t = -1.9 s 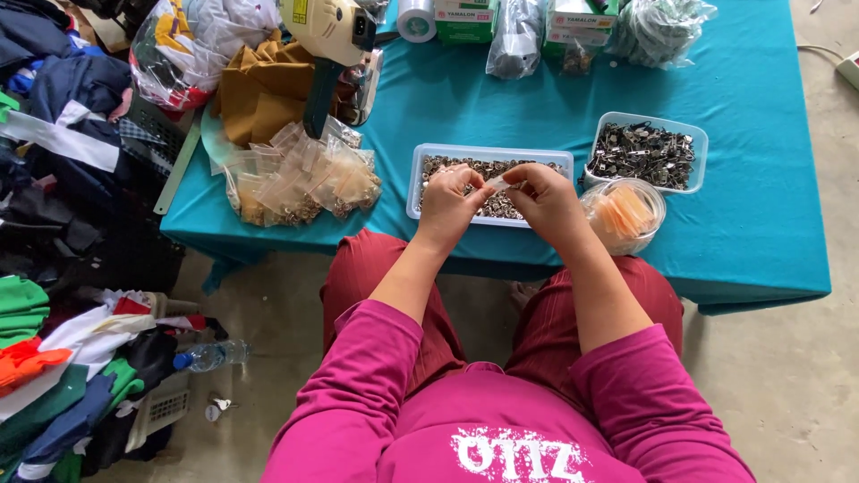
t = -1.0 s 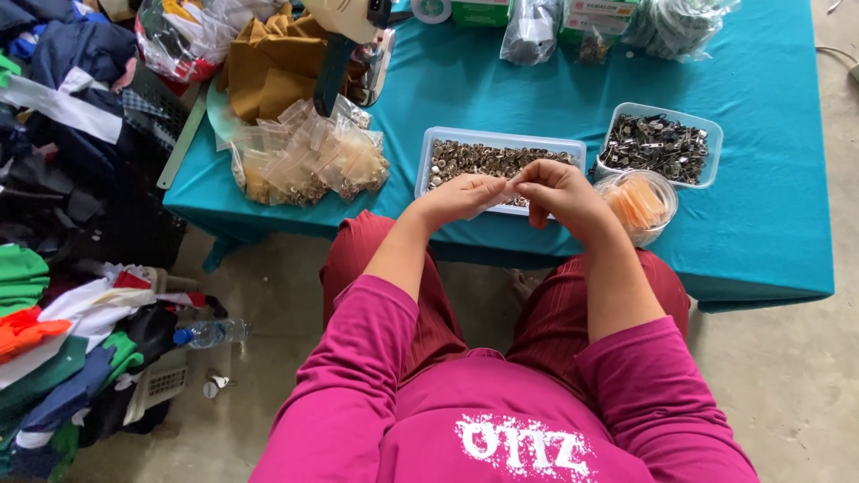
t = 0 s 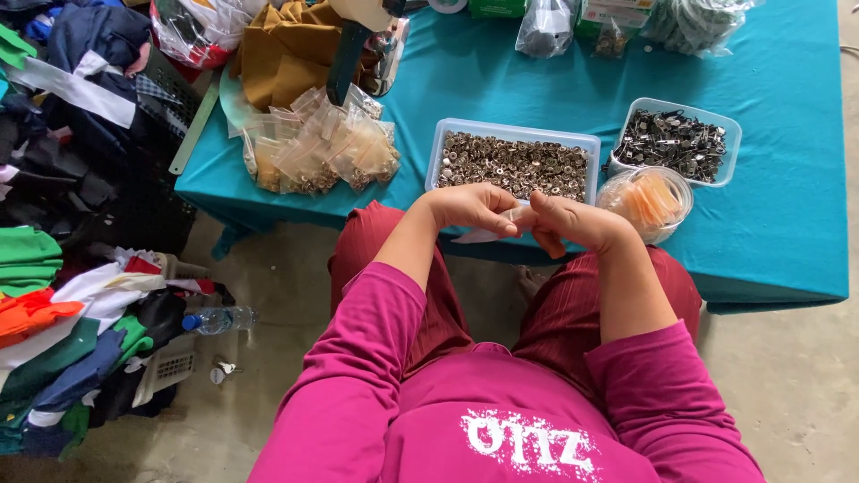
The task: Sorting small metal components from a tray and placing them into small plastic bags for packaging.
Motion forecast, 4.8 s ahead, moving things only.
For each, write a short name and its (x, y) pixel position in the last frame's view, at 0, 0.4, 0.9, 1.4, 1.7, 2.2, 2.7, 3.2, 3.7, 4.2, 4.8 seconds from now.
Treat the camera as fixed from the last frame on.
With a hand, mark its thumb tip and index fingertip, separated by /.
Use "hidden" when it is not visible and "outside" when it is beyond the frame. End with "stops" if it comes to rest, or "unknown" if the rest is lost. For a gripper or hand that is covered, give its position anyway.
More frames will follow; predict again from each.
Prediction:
small clear plastic bag: (499, 224) (496, 213) (479, 150) (479, 151) (488, 152) (500, 163) (508, 160) (497, 146) (501, 148) (503, 154) (512, 164)
left hand: (519, 234)/(521, 227) (522, 212)/(523, 205) (487, 135)/(485, 117) (493, 148)/(481, 119) (503, 161)/(496, 133) (513, 173)/(511, 143) (519, 178)/(511, 140) (509, 157)/(498, 126) (512, 159)/(500, 131) (512, 165)/(502, 137) (518, 179)/(514, 147)
right hand: (534, 188)/(500, 233) (536, 174)/(512, 214) (502, 178)/(487, 170) (502, 189)/(501, 186) (518, 196)/(517, 166) (513, 154)/(512, 167) (526, 157)/(520, 165) (515, 190)/(517, 163) (526, 182)/(517, 180) (539, 146)/(540, 146) (545, 154)/(545, 140)

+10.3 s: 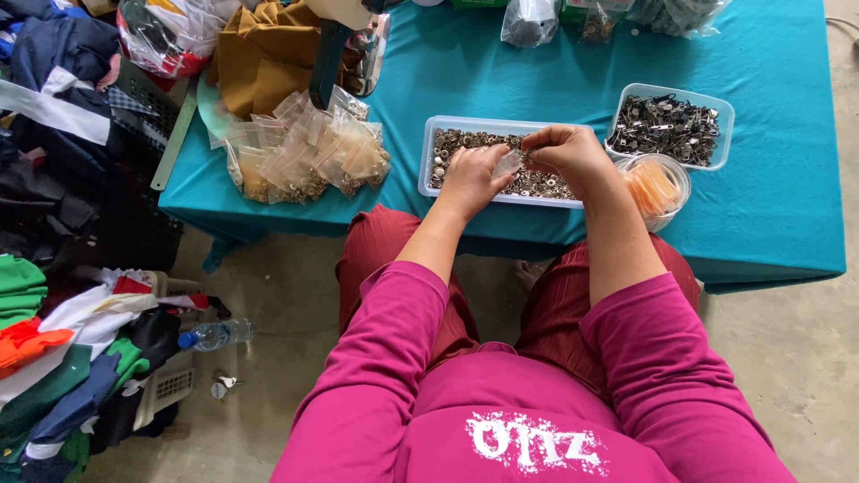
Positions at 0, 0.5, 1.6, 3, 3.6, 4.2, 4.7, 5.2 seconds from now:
right hand: (531, 159)/(524, 139) (535, 162)/(523, 138) (537, 157)/(518, 137) (534, 155)/(518, 141) (517, 186)/(515, 155) (538, 156)/(528, 146) (546, 156)/(539, 129) (532, 160)/(525, 139)

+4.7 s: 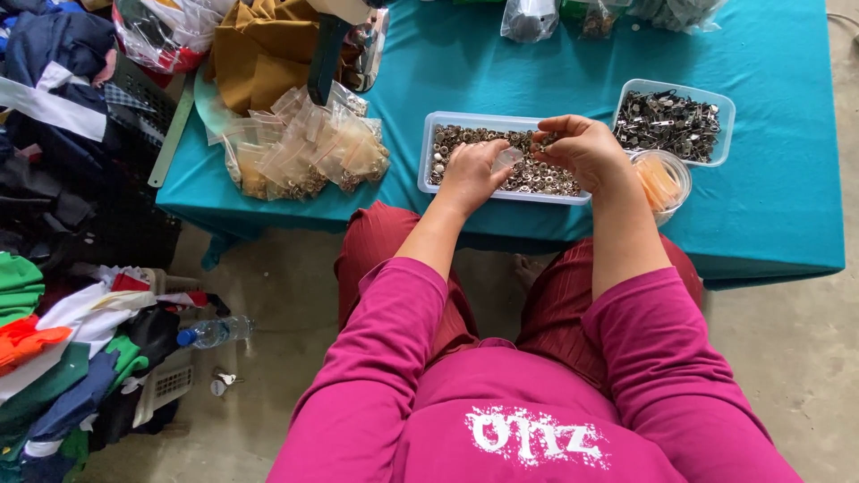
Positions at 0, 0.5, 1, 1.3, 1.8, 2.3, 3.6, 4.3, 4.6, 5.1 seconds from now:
small clear plastic bag: (507, 160) (509, 161) (509, 161) (509, 161) (508, 162) (508, 161) (506, 161) (516, 148) (516, 144) (517, 199)
handful of small metal snaps: (546, 140) (530, 151) (528, 150) (529, 150) (527, 152) (527, 153) hidden hidden hidden hidden
left hand: (510, 170)/(509, 144) (515, 171)/(510, 145) (514, 172)/(511, 145) (513, 172)/(511, 145) (513, 174)/(511, 146) (513, 173)/(511, 146) (514, 171)/(509, 145) (520, 174)/(529, 150) (525, 172)/(531, 150) (515, 197)/(518, 193)
right hand: (546, 152)/(539, 124) (532, 156)/(525, 135) (530, 154)/(524, 135) (528, 150)/(522, 135) (531, 158)/(521, 138) (531, 160)/(520, 139) (539, 155)/(511, 148) (523, 126)/(522, 115) (520, 133)/(524, 135) (512, 186)/(518, 182)

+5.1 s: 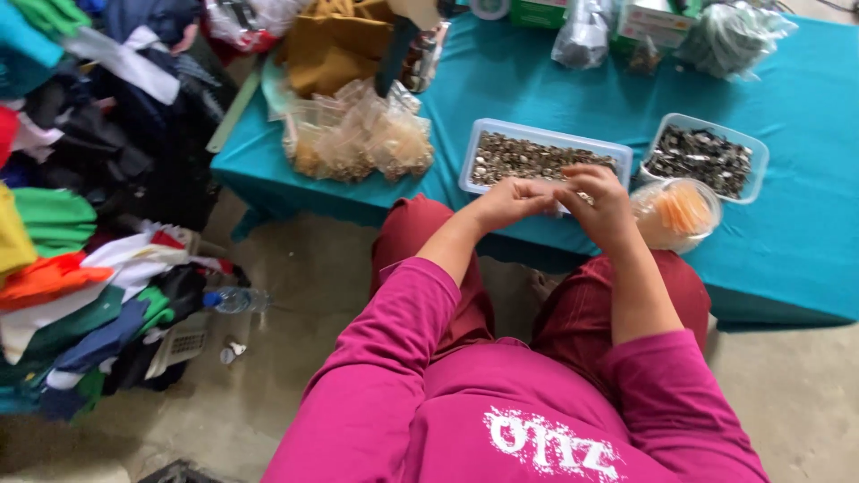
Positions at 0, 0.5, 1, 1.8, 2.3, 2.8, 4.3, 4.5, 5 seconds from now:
small clear plastic bag: (561, 201) (456, 120) (421, 123) (418, 130) stops
small clear plastic bag: hidden hidden hidden hidden (734, 202) (647, 298) hidden hidden (523, 329)
left hand: (556, 201)/(559, 198) (467, 122)/(468, 117) (436, 119)/(415, 103) (467, 187)/(462, 140) (469, 190)/(462, 142) (629, 309)/(651, 264) (554, 338)/(574, 331) (552, 354)/(581, 344) (538, 336)/(560, 326)
right hand: (557, 189)/(563, 187) (584, 224)/(581, 213) (578, 223)/(576, 213) (704, 218)/(705, 209) (762, 218)/(765, 218) (679, 298)/(684, 294) (566, 358)/(546, 346) (558, 376)/(528, 339) (550, 334)/(526, 329)

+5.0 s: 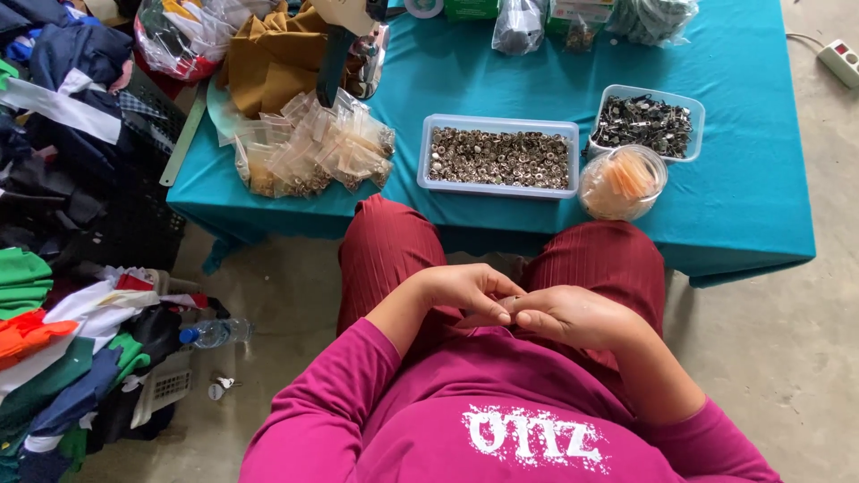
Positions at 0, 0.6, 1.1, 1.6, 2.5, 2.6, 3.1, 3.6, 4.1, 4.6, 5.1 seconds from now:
small clear plastic bag: (491, 314) (460, 221) (474, 152) (485, 153) (482, 148) (482, 146) (485, 149) (493, 155) (496, 161) stops
left hand: (508, 319)/(528, 305) (462, 209)/(476, 187) (490, 162)/(485, 127) (493, 165)/(489, 134) (483, 164)/(483, 130) (484, 163)/(481, 125) (492, 166)/(485, 129) (494, 171)/(495, 134) (498, 177)/(499, 142) stops
right hand: (514, 314)/(493, 314) (471, 171)/(461, 166) (514, 175)/(511, 173) (511, 182)/(507, 162) (524, 166)/(519, 155) (526, 157)/(527, 142) (531, 143)/(528, 136) (528, 152)/(526, 137) (522, 152)/(520, 135) (518, 151)/(515, 135) (515, 155)/(511, 139)

